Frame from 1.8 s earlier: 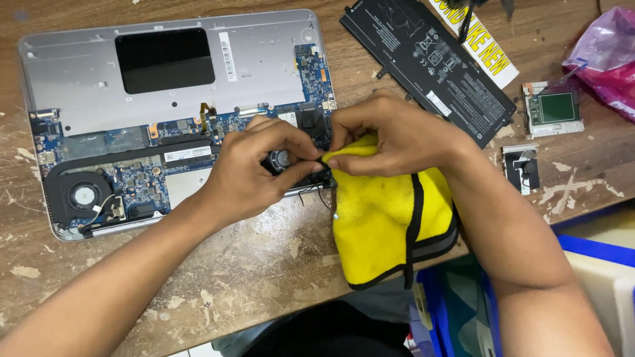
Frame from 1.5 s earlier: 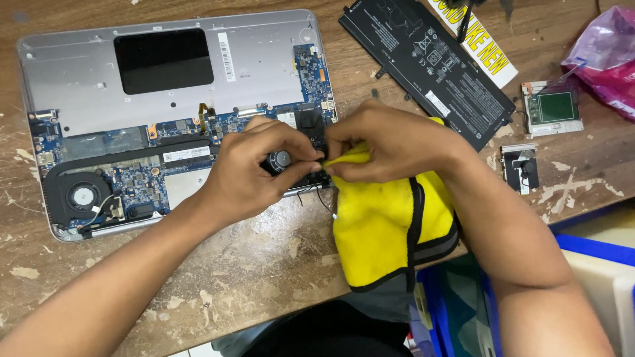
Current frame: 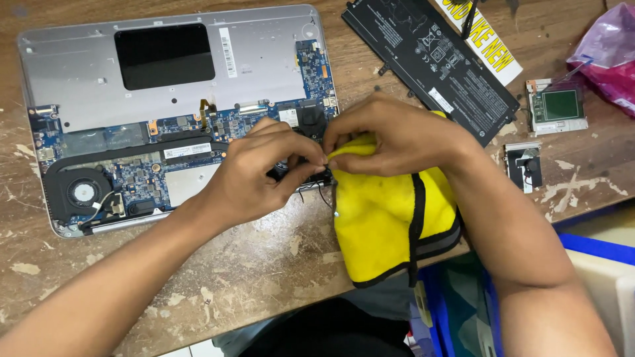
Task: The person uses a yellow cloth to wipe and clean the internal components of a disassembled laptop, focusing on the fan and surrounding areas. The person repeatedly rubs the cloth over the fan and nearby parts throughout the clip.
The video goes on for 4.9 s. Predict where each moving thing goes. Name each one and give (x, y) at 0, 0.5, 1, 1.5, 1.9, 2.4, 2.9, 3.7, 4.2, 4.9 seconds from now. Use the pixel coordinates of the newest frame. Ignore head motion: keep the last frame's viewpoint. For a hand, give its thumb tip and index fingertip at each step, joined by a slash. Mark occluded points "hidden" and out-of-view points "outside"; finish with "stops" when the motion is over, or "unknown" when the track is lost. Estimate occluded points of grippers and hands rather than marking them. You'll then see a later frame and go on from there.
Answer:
left hand: (323, 165)/(319, 164) (323, 166)/(319, 165) (323, 168)/(319, 163) (323, 168)/(319, 165) (323, 168)/(330, 157) (325, 155)/(311, 153) (323, 156)/(312, 156) (320, 150)/(318, 154) (320, 151)/(320, 150) (285, 133)/(292, 140)
right hand: (334, 161)/(327, 161) (347, 167)/(340, 165) (335, 171)/(330, 164) (350, 173)/(346, 164) (348, 172)/(353, 164) (346, 173)/(349, 162) (338, 174)/(354, 164) (346, 171)/(354, 162) (338, 168)/(354, 162) (355, 174)/(364, 169)

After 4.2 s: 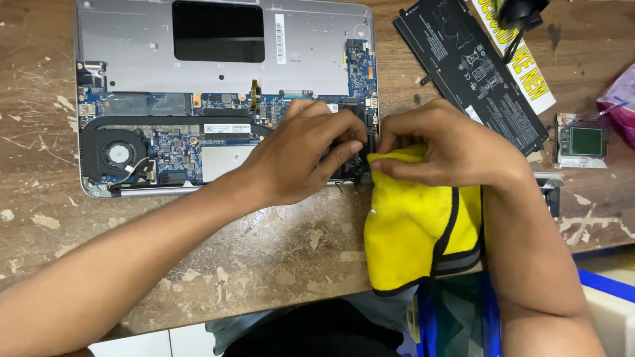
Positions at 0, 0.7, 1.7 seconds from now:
left hand: (359, 148)/(358, 147) (329, 125)/(335, 133) (257, 86)/(288, 94)
right hand: (373, 168)/(390, 163) (384, 176)/(394, 173) (383, 179)/(383, 173)

